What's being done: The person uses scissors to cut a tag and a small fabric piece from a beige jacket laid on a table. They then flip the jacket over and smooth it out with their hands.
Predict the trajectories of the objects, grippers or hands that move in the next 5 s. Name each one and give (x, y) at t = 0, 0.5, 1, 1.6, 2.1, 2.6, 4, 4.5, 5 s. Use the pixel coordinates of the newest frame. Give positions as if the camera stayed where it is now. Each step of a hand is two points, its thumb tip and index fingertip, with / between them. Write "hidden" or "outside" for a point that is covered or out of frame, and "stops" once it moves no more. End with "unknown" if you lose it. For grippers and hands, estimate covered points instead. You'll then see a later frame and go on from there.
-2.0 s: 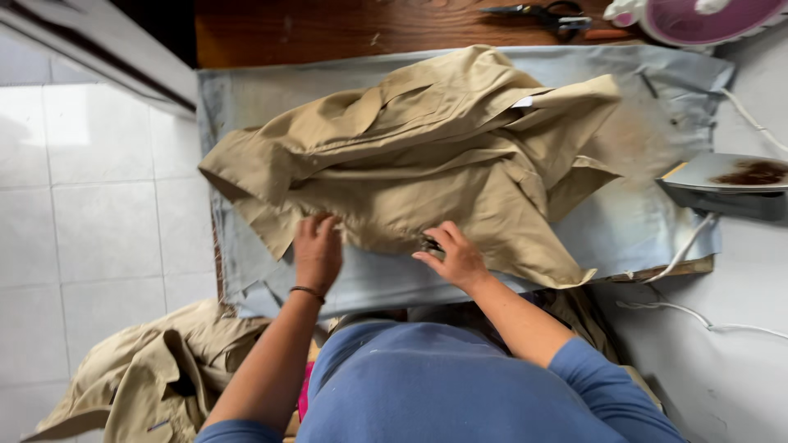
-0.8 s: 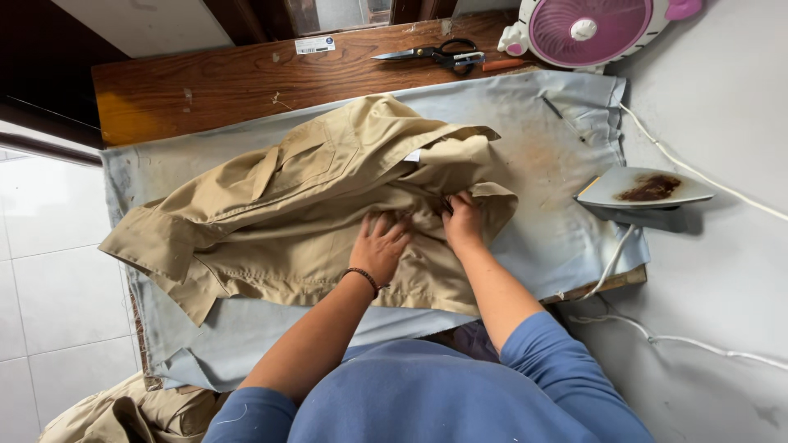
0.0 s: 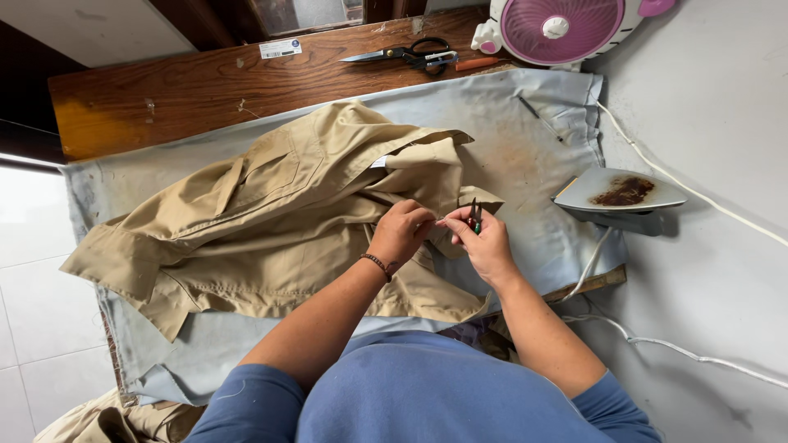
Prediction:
beige jacket: (302, 221) (305, 225) (300, 229) (299, 238) (297, 237) (301, 227) stops
small black thread snips: (475, 218) (483, 218) (472, 228) (457, 241) (446, 244) (476, 231) (442, 246) (478, 240) (471, 236)
left hand: (430, 224)/(430, 221) (412, 203)/(414, 205) (401, 226)/(404, 230) (422, 215)/(421, 215) (420, 209)/(420, 211) (434, 221)/(427, 216) (434, 247)/(427, 247) (441, 271)/(440, 251) (451, 219)/(435, 220)
right hand: (446, 218)/(448, 216) (445, 218)/(456, 211) (458, 237)/(460, 218) (443, 239)/(447, 228) (436, 239)/(438, 234) (453, 229)/(465, 222) (447, 250)/(450, 248) (446, 242)/(457, 233) (440, 233)/(473, 220)

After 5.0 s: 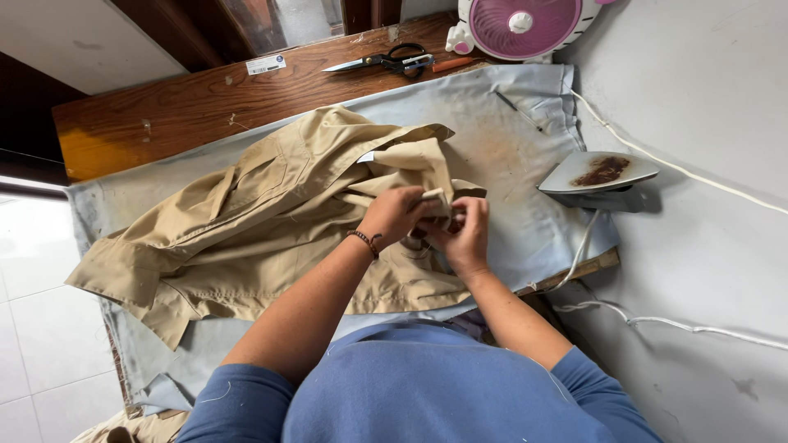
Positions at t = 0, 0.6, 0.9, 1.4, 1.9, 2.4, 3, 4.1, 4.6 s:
beige jacket: (295, 224) (297, 221) (302, 221) (304, 225) (297, 218) (292, 223) (295, 187) (287, 197) (288, 192)
small black thread snips: (456, 221) (494, 243) (521, 257) (544, 283) (553, 284) (460, 141) (492, 113) (421, 188) (418, 185)
left hand: (434, 205)/(420, 209) (449, 179)/(432, 177) (453, 196)/(435, 193) (429, 276)/(424, 272) (388, 201)/(394, 190) (378, 183)/(377, 152) (423, 135)/(424, 139) (390, 185)/(392, 177) (375, 192)/(383, 192)
right hand: (425, 222)/(456, 206) (472, 232)/(463, 247) (502, 239)/(491, 237) (522, 260)/(520, 265) (534, 278)/(541, 279) (455, 152)/(456, 134) (455, 116)/(459, 120) (418, 185)/(411, 183) (407, 187)/(404, 179)

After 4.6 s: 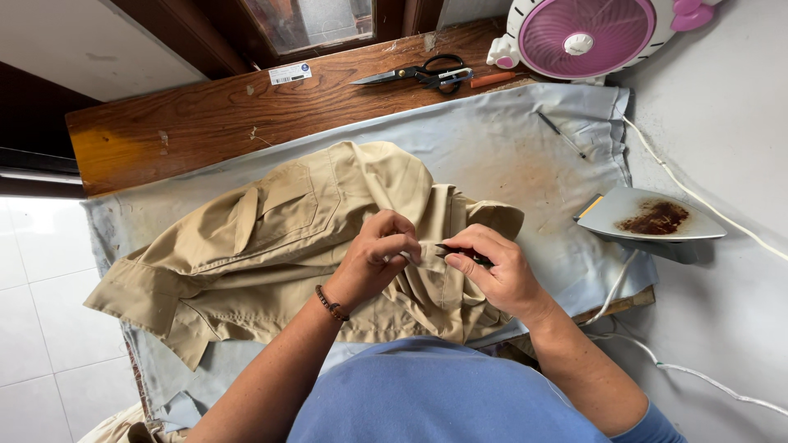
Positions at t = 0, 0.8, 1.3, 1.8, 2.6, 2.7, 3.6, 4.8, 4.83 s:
beige jacket: (318, 252) (311, 256) (310, 258) (308, 262) (308, 263) (309, 263) (324, 256) (334, 237) (334, 239)
small black thread snips: (461, 252) (436, 266) (426, 272) (469, 260) (430, 241) (431, 241) (467, 182) (481, 217) (481, 225)
left hand: (410, 252)/(421, 257) (414, 261)/(416, 265) (413, 262)/(413, 265) (423, 255)/(426, 253) (421, 244)/(425, 242) (422, 245)/(426, 242) (357, 123)/(362, 122) (380, 151)/(382, 135) (373, 189)/(372, 167)
right hand: (448, 255)/(445, 243) (441, 268)/(439, 259) (434, 272)/(433, 268) (443, 245)/(444, 231) (435, 246)/(437, 236) (436, 246)/(437, 237) (437, 184)/(443, 178) (463, 208)/(463, 211) (456, 223)/(462, 218)

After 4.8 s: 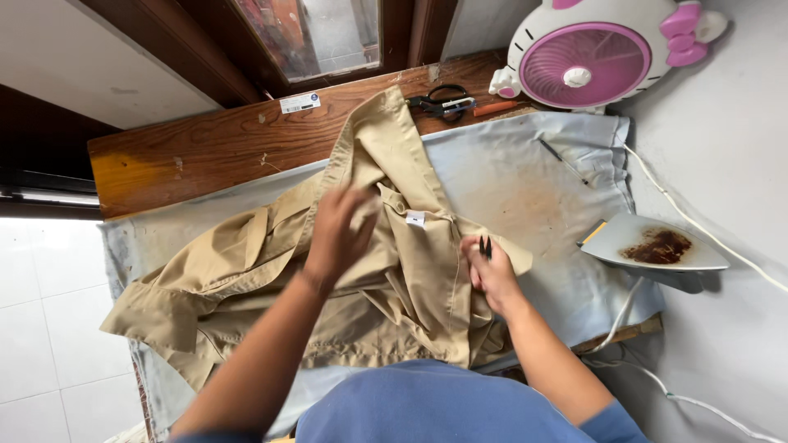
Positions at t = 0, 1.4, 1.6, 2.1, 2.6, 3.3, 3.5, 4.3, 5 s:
beige jacket: (340, 261) (316, 301) (318, 294) (319, 296) (319, 304) (319, 294) (318, 293) (322, 299) (311, 306)
small black thread snips: (485, 249) (456, 352) (448, 344) (462, 354) (430, 304) (518, 309) (492, 315) (478, 307) (446, 309)
left hand: (378, 215)/(378, 195) (312, 313)/(302, 314) (386, 307)/(387, 304) (411, 295)/(405, 296) (414, 304)/(407, 301) (451, 368)/(447, 365) (466, 373)/(455, 373) (461, 298)/(459, 296) (387, 333)/(375, 323)
right hand: (460, 246)/(465, 241) (437, 348)/(439, 332) (439, 352)/(439, 333) (450, 351)/(450, 334) (425, 312)/(426, 298) (494, 304)/(499, 300) (470, 315)/(480, 310) (483, 312)/(481, 295) (424, 307)/(429, 296)

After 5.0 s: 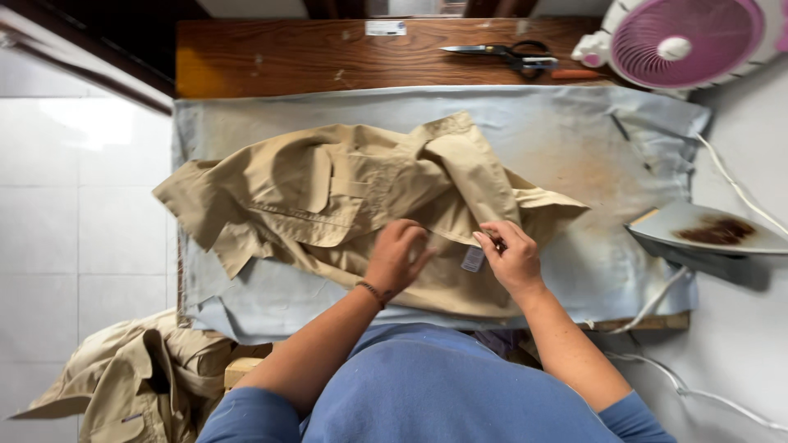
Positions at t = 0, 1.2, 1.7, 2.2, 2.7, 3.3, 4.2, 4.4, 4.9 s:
beige jacket: (367, 209) (354, 151) (360, 159) (371, 170) (362, 165) (360, 193) stops
small black thread snips: (496, 241) (383, 101) (400, 100) (444, 151) (387, 208) (377, 232) (362, 268) (361, 262) (352, 260)
left hand: (433, 251)/(425, 239) (284, 112)/(283, 111) (240, 161)/(234, 151) (311, 256)/(306, 247) (305, 244)/(306, 243) (325, 286)/(321, 281) (328, 264)/(310, 259) (326, 260)/(316, 259) (314, 265)/(318, 264)
right hand: (475, 235)/(482, 226) (376, 102)/(372, 89) (387, 89)/(399, 102) (443, 156)/(435, 147) (382, 215)/(373, 174) (406, 239)/(383, 226) (365, 271)/(350, 263) (351, 264)/(347, 258) (342, 266)/(342, 248)

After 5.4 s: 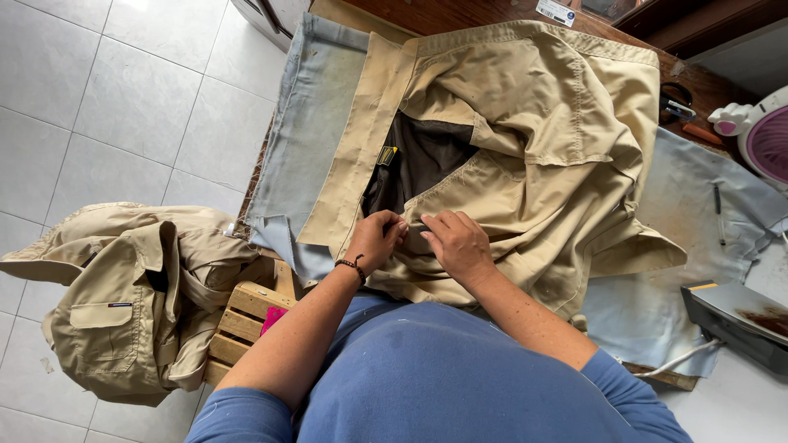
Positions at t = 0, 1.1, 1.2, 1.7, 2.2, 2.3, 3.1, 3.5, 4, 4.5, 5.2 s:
beige jacket: (492, 172) (500, 168) (502, 167) (499, 161) (502, 158) (501, 157) (504, 156) (506, 155) (506, 155) (508, 155) (501, 163)
small black thread snips: (424, 225) (494, 194) (499, 197) (490, 191) (480, 179) (481, 179) (503, 179) (503, 166) (497, 177) (486, 179) (483, 191)
left hand: (406, 224)/(407, 227) (464, 181)/(470, 176) (468, 180)/(469, 171) (468, 174)/(458, 176) (475, 172)/(466, 175) (475, 168)/(467, 173) (484, 165)/(477, 167) (492, 169)/(484, 168) (481, 158)/(476, 161) (476, 156)/(472, 161) (405, 102)/(401, 105)
right hand: (426, 235)/(426, 222) (488, 193)/(489, 190) (493, 195)/(494, 192) (485, 193)/(491, 186) (484, 185)/(485, 179) (486, 185)/(487, 181) (502, 181)/(508, 175) (503, 173)/(511, 165) (495, 178)/(499, 172) (486, 181)/(487, 176) (471, 191)/(476, 190)

